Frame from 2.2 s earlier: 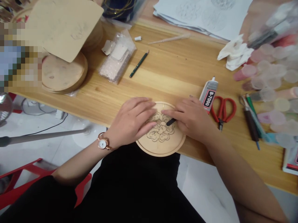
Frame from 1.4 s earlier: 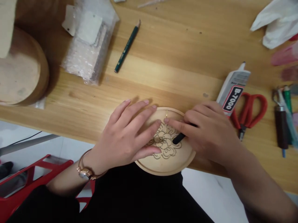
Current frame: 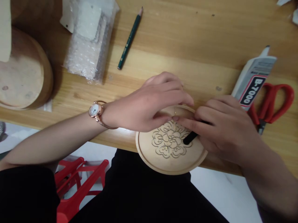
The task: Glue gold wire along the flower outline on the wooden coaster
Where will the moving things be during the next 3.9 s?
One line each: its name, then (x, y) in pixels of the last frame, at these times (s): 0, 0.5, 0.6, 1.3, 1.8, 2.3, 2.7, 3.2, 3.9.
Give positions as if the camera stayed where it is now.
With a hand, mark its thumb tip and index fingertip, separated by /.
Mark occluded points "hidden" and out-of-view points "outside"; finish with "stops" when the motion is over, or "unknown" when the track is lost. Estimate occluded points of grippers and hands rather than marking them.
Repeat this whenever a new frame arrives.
left hand: (174, 117)/(191, 108) (176, 116)/(191, 106) (176, 116)/(191, 106) (172, 116)/(191, 108) (171, 116)/(192, 108) (168, 113)/(193, 109) (165, 113)/(191, 108) stops

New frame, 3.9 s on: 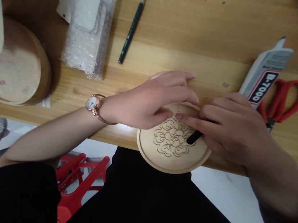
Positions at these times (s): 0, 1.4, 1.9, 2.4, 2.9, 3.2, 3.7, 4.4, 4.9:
black tweezers: (197, 134) (197, 134) (197, 134) (197, 135) (197, 135) (197, 134) (198, 135) (196, 144) (196, 143)
left hand: (170, 108)/(196, 105) (174, 111)/(197, 105) (175, 110)/(198, 103) (174, 111)/(198, 105) (179, 112)/(182, 114) (180, 114)/(180, 116) (179, 113)/(182, 114) (176, 112)/(181, 116) (176, 110)/(180, 115)
right hand: (192, 122)/(182, 122) (193, 121)/(181, 122) (192, 122)/(182, 122) (193, 121)/(182, 122) (193, 121)/(185, 124) (194, 121)/(181, 121) (193, 124)/(181, 121) (191, 131)/(179, 129) (191, 129)/(178, 127)

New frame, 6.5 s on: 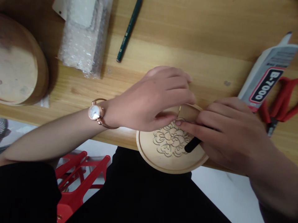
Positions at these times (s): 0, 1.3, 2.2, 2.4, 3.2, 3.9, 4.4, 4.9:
black tweezers: (195, 142) (244, 92) (205, 82) stops
B-7000 glue tube: (266, 79) (266, 79) (260, 83) (269, 94) (276, 110) hidden (270, 136) (277, 136)
left hand: (175, 111)/(194, 109) (180, 117)/(206, 91) (176, 119)/(207, 91) (177, 121)/(206, 92) (176, 120)/(204, 95) (182, 122)/(201, 102) (181, 122)/(199, 108) (181, 121)/(199, 108)
right hand: (193, 127)/(182, 128) (233, 93)/(237, 63) (239, 81)/(277, 40) (275, 75)/(293, 25) unknown

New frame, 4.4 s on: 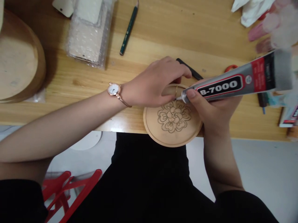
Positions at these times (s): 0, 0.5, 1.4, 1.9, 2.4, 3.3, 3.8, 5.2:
B-7000 glue tube: (235, 83) (238, 82) (240, 83) (237, 84) (236, 85) (239, 82) (243, 81) (244, 82)
left hand: (179, 98)/(191, 85) (179, 97)/(190, 85) (179, 96)/(188, 86) (180, 96)/(186, 86) (178, 96)/(185, 88) stops
right hand: (188, 90)/(197, 94) (188, 91)/(197, 91) (190, 90)/(196, 94) (187, 93)/(194, 92) (186, 94)/(193, 92) (188, 91)/(196, 90) (193, 87)/(198, 90) (194, 88)/(198, 91)

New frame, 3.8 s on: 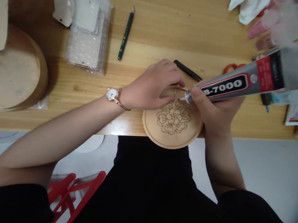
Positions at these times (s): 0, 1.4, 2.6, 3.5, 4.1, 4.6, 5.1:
B-7000 glue tube: (240, 82) (242, 83) (262, 82) (245, 86) (241, 88) (242, 90) (230, 73)
right hand: (191, 89)/(196, 91) (192, 90)/(196, 92) (211, 83)/(210, 86) (198, 92)/(199, 93) (196, 93)/(197, 95) (197, 94)/(197, 97) unknown

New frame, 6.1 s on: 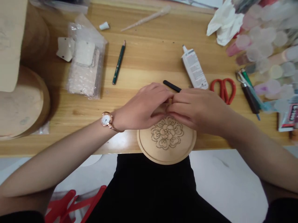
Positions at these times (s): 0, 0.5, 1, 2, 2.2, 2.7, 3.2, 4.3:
thin gold wire: (166, 110) (166, 111) (167, 112) (168, 116) (170, 114) (172, 116) stops
left hand: (167, 113)/(174, 103) (169, 114)/(176, 100) (170, 115)/(175, 102) (168, 114)/(179, 104) (168, 113)/(177, 104) (165, 113)/(175, 104) (166, 114)/(172, 107) (168, 115)/(168, 116)
right hand: (169, 111)/(171, 112) (169, 111)/(171, 113) (173, 111)/(174, 113) (176, 109)/(180, 113) (175, 111)/(178, 114) (177, 114)/(179, 117) (176, 116)/(179, 119) (176, 116)/(178, 120)

